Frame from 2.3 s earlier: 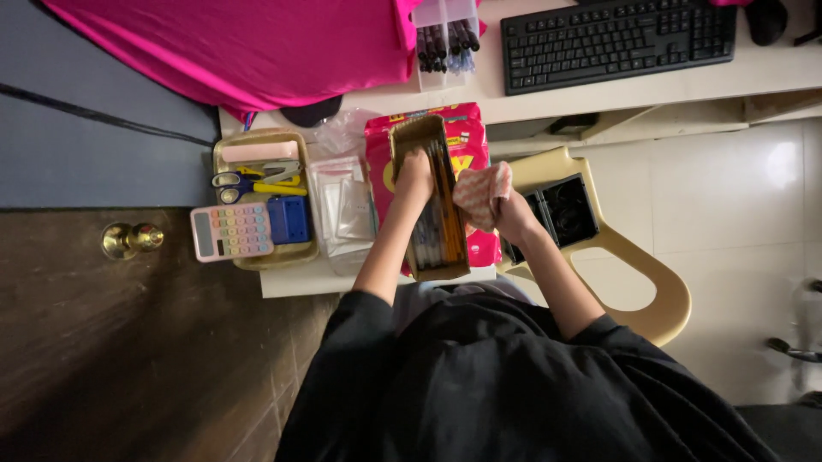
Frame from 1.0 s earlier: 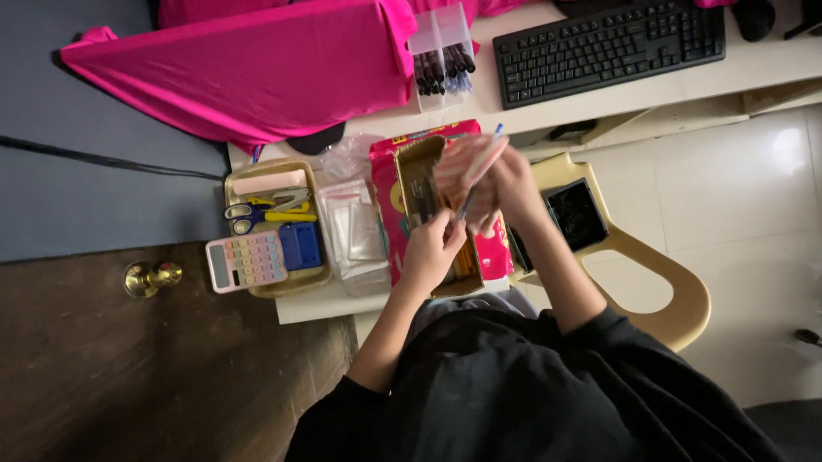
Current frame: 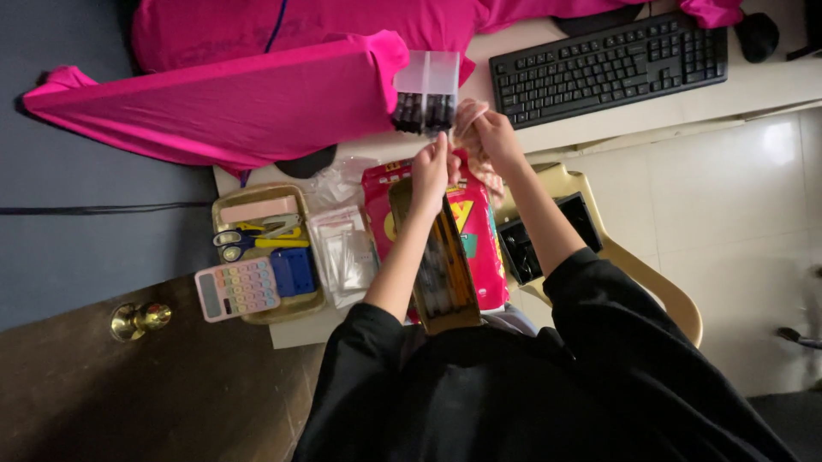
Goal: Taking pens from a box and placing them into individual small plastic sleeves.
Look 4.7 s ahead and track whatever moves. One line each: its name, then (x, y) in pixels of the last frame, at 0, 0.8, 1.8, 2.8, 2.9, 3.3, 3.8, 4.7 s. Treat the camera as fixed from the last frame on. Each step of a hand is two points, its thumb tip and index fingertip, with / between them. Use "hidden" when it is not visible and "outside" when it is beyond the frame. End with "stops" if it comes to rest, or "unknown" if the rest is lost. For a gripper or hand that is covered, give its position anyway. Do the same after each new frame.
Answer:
pink striped cloth: (474, 144) (480, 200) (459, 267) (442, 263) (443, 257) (446, 251) (475, 204) (483, 205)
blue ballpoint pen: hidden hidden (418, 230) (426, 217) (441, 213) (455, 214) (445, 225) (439, 148)
left hand: (443, 135)/(453, 151) (427, 221)/(427, 219) (421, 244)/(411, 243) (450, 282)/(435, 281) (455, 282)/(437, 283) (445, 273)/(435, 275) (408, 249)/(411, 266) (455, 160)/(439, 159)
right hand: (474, 111)/(462, 121) (496, 184)/(476, 190) (465, 248)/(446, 253) (442, 257)/(425, 263) (447, 257)/(437, 263) (451, 247)/(441, 249) (491, 181)/(481, 179) (503, 183)/(486, 179)

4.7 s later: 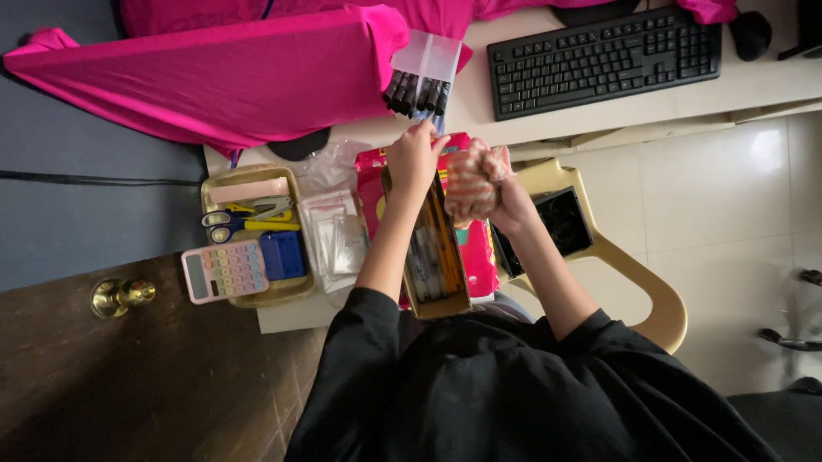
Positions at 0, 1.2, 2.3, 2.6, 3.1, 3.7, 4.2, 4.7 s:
pink striped cloth: (473, 181) (481, 204) (467, 223) (439, 223) (449, 220) (453, 201) (459, 180) (455, 165)
blue ballpoint pen: hidden hidden (416, 211) (460, 191) (473, 176) (448, 210) (422, 186) (410, 124)
left hand: (447, 133)/(430, 132) (428, 210)/(426, 190) (410, 224)/(402, 220) (430, 235)/(424, 220) (450, 247)/(437, 236) (433, 246)/(432, 252) (395, 224)/(395, 237) (409, 149)/(401, 157)
right hand: (494, 159)/(477, 154) (501, 182)/(472, 178) (475, 205)/(450, 206) (439, 221)/(431, 217) (453, 207)/(448, 209) (472, 168)/(463, 175) (489, 143)/(474, 147) (465, 133)/(456, 131)

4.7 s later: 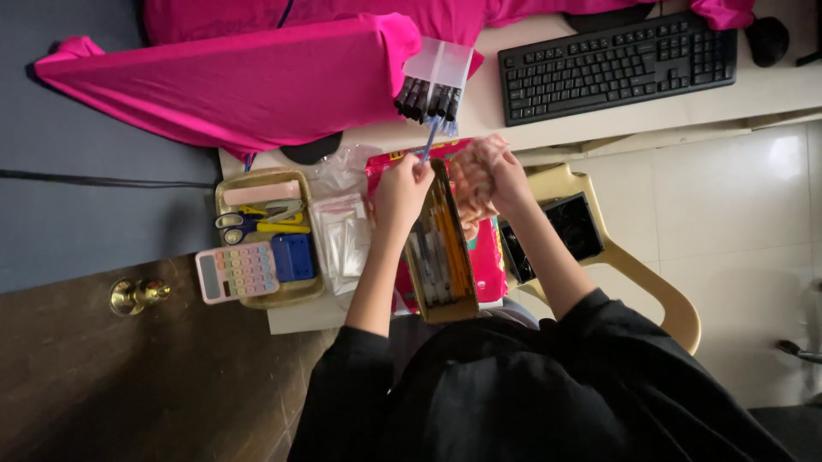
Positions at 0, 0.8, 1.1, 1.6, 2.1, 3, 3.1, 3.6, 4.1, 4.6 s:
pink striped cloth: (474, 177) (461, 152) (463, 150) (462, 145) (462, 143) (470, 147) (471, 148) (467, 153) (480, 154) (460, 224)
blue ballpoint pen: (430, 139) (434, 111) (441, 106) (441, 98) hidden hidden hidden hidden hidden hidden
clear plastic pen holder: (433, 85) (431, 72) (430, 69) (433, 64) (432, 61) (437, 63) (437, 63) (435, 63) (435, 89) (435, 89)
left hand: (429, 163)/(421, 171) (438, 121)/(431, 101) (445, 116)/(436, 100) (441, 105)/(435, 96) (432, 108)/(426, 98) (449, 119)/(446, 94) (449, 119)/(449, 96) (451, 129)/(453, 103) (432, 145)/(435, 133) (421, 231)/(424, 217)
right hand: (485, 146)/(475, 144) (463, 118)/(452, 114) (462, 116)/(457, 108) (464, 105)/(454, 102) (465, 105)/(457, 100) (477, 115)/(471, 101) (480, 114)/(477, 100) (471, 110)/(470, 104) (500, 126)/(475, 127) (480, 239)/(451, 200)

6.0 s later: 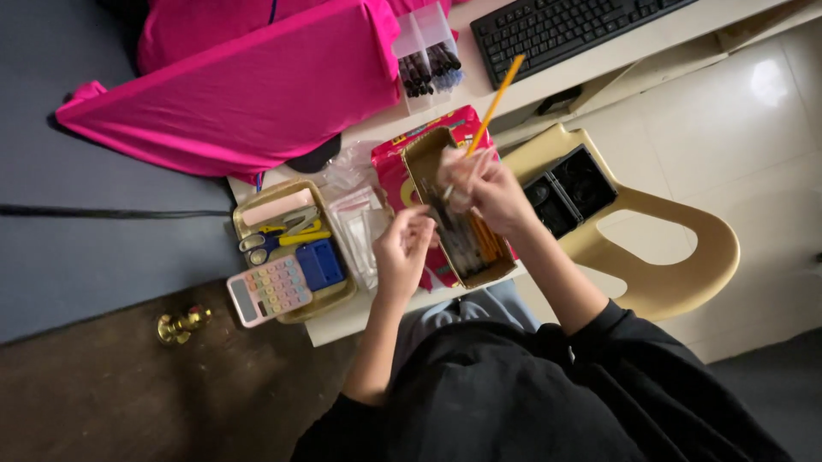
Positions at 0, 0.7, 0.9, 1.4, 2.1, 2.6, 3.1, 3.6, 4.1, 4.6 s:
pink striped cloth: (465, 177) (464, 153) (458, 163) (445, 151) (477, 173) (533, 165) (498, 185) (450, 190) (484, 152) (501, 150)
yellow pencil: (485, 122) (396, 140) (398, 120) (412, 101) (432, 93) stops
yellow pencil: hidden hidden hidden hidden hidden hidden hidden (493, 131) (456, 182) (398, 122)
long tan box: (459, 209) (459, 209) (459, 209) (457, 219) (434, 214) stops
left hand: (433, 224)/(428, 215) (383, 185)/(385, 203) (387, 153)/(387, 172) (412, 117)/(407, 133) (433, 136)/(429, 144) (433, 188)/(432, 174) (442, 185)/(439, 172) (442, 196)/(432, 190) (429, 220)/(430, 207) (388, 163)/(387, 155)
right hand: (459, 178)/(449, 176) (480, 124)/(473, 124) (459, 154)/(455, 148) (445, 161)/(455, 146) (499, 159)/(487, 141) (579, 160)/(538, 138) (514, 172)/(486, 172) (448, 193)/(436, 184) (498, 129)/(486, 132) (516, 128)/(509, 128)

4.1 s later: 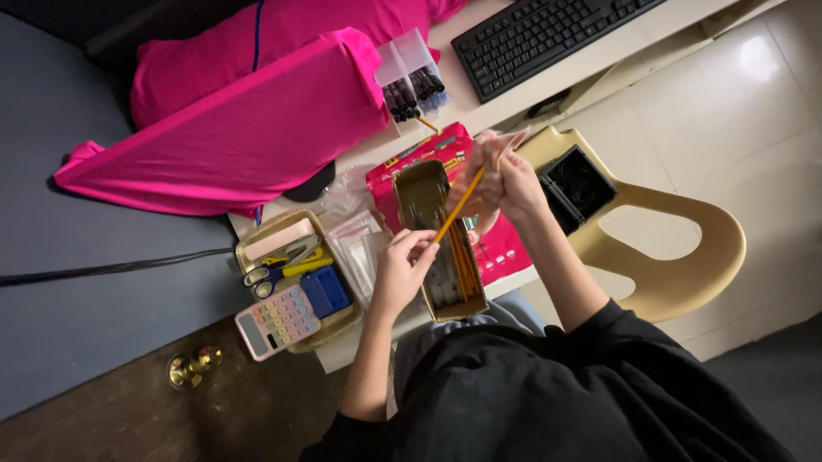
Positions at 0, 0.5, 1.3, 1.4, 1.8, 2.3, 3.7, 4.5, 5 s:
pink striped cloth: (483, 173) (500, 169) (488, 183) (485, 187) (481, 195) (491, 203) (488, 181) (510, 169) (495, 172)
yellow pencil: (459, 207) (391, 149) (408, 119) stops
yellow pencil: hidden hidden hidden hidden hidden hidden (459, 201) (388, 143) (402, 128)
left hand: (435, 246)/(435, 233) (390, 192)/(388, 185) (434, 170)/(434, 173) (444, 197)/(445, 198) (436, 203)/(436, 190) (447, 218)/(437, 198) (427, 242)/(430, 226) (385, 173)/(379, 163) (419, 153)/(411, 145)
right hand: (494, 150)/(482, 154) (512, 147)/(505, 147) (502, 167)/(482, 165) (502, 168)/(481, 168) (496, 190)/(478, 178) (504, 194)/(487, 185) (504, 144)/(497, 141) (517, 157)/(506, 155) (488, 162)/(486, 169)

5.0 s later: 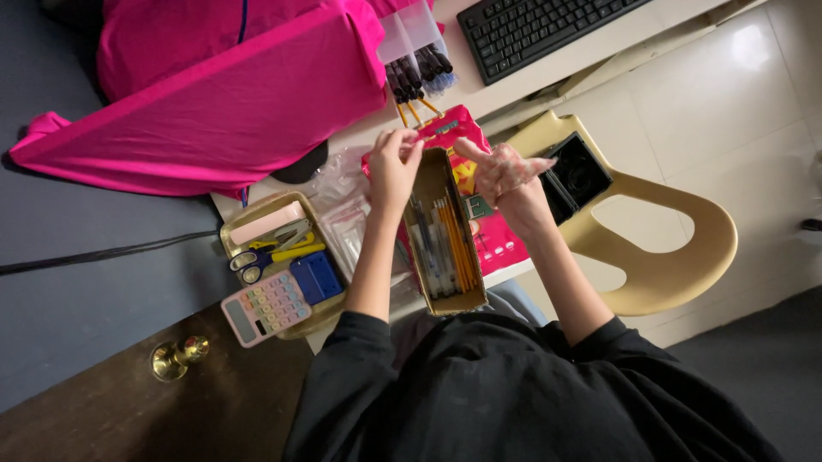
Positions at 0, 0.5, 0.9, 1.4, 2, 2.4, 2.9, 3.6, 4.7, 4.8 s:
pink striped cloth: (501, 169) (491, 190) (487, 200) (461, 215) (482, 176) (515, 150) (505, 169) (553, 163) (466, 218) (455, 219)
yellow pencil: hidden hidden hidden (434, 171) (472, 184) (407, 164) (393, 128) (420, 114) stops
yellow pencil: hidden hidden hidden hidden hidden hidden hidden hidden (430, 185) (441, 162)
left hand: (421, 144)/(412, 135) (441, 203)/(445, 198) (451, 210)/(449, 203) (441, 226)/(431, 224) (428, 231)/(425, 214) (383, 206)/(382, 195) (389, 151)/(386, 143) (451, 204)/(449, 197) (402, 201)/(399, 195) (406, 204)/(403, 199)
right hand: (494, 159)/(492, 165) (509, 173)/(487, 172) (503, 186)/(483, 184) (451, 218)/(430, 202) (498, 152)/(500, 149) (545, 130)/(547, 119) (527, 153)/(529, 142) (574, 151)/(557, 126) (477, 203)/(456, 194) (469, 200)/(442, 194)

